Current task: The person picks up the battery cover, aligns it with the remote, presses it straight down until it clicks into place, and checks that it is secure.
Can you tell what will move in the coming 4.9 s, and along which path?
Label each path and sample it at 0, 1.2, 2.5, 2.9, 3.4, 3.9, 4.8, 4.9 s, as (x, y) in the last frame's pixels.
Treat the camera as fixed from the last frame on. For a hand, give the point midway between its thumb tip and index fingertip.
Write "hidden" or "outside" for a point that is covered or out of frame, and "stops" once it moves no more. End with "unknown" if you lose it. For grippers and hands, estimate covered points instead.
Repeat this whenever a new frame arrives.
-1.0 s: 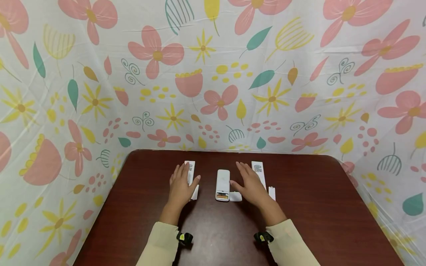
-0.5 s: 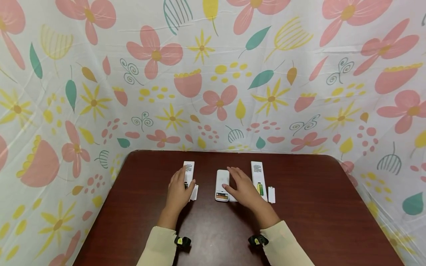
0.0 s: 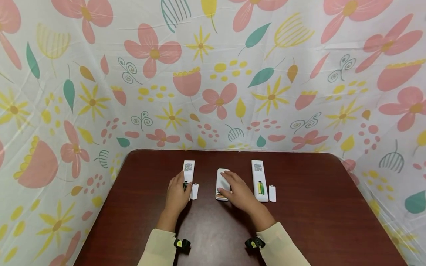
right hand: (227, 182) (213, 187) (204, 192) (202, 190) stops

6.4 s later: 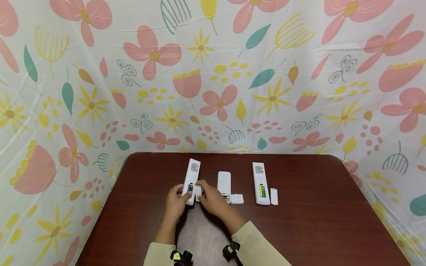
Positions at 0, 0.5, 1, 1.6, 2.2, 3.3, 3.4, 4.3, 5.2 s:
long white remote control: (191, 181) (196, 180) (199, 179) (204, 178) (208, 178) (210, 178) (210, 178) (213, 180) (213, 181)
narrow white battery cover: (198, 192) (203, 190) (207, 189) (213, 187) (216, 187) (217, 184) (217, 184) (213, 188) (212, 190)
left hand: (195, 188) (199, 187) (203, 187) (208, 188) (211, 189) (214, 190) stops
right hand: (204, 190) (209, 188) (212, 186) (218, 184) (221, 184) (224, 179) (223, 179) (219, 184) (218, 186)

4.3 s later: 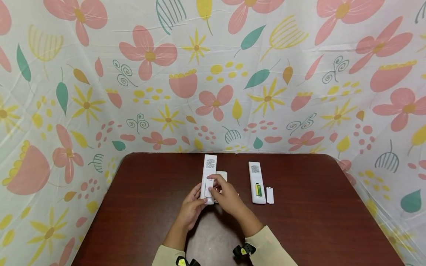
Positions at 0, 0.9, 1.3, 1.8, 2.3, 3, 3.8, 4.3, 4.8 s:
right hand: (215, 183) (214, 185) (215, 186) (219, 179) (222, 175) (222, 176) stops

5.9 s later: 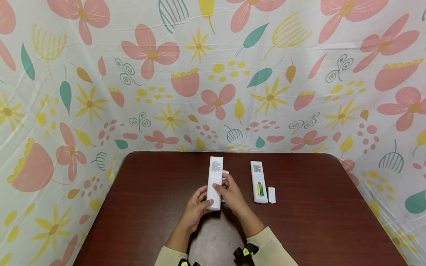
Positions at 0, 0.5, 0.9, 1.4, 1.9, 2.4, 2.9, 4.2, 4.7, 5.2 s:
long white remote control: (215, 183) (214, 183) (213, 182) (209, 181) (206, 181) (203, 180) (200, 179) (195, 181) stops
narrow white battery cover: (214, 194) (214, 194) (212, 193) (209, 191) (206, 191) (204, 190) (200, 189) (195, 189) (193, 190) (192, 189)
left hand: (218, 193) (217, 193) (216, 192) (212, 191) (210, 190) (207, 189) (204, 187) (199, 187) (196, 187) (194, 187)
right hand: (222, 180) (223, 179) (222, 178) (222, 179) (220, 182) (216, 187) (213, 188) (206, 190) (204, 191) (202, 192)

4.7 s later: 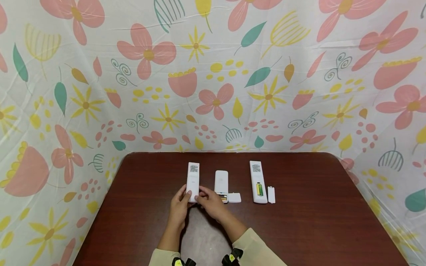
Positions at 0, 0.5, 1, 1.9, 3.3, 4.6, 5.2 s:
right hand: (203, 192) (201, 193) (200, 195) (201, 196) (201, 196) (212, 191) (225, 188)

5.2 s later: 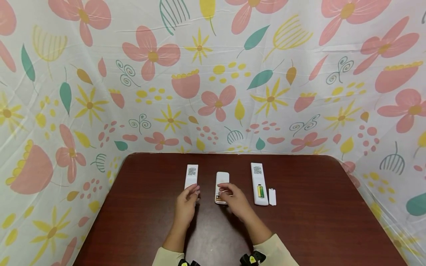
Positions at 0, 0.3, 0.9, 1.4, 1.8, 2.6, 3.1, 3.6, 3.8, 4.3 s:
left hand: (204, 188) (207, 190) (213, 192) (216, 194) (218, 195) stops
right hand: (226, 189) (229, 189) (237, 193) (238, 197) stops

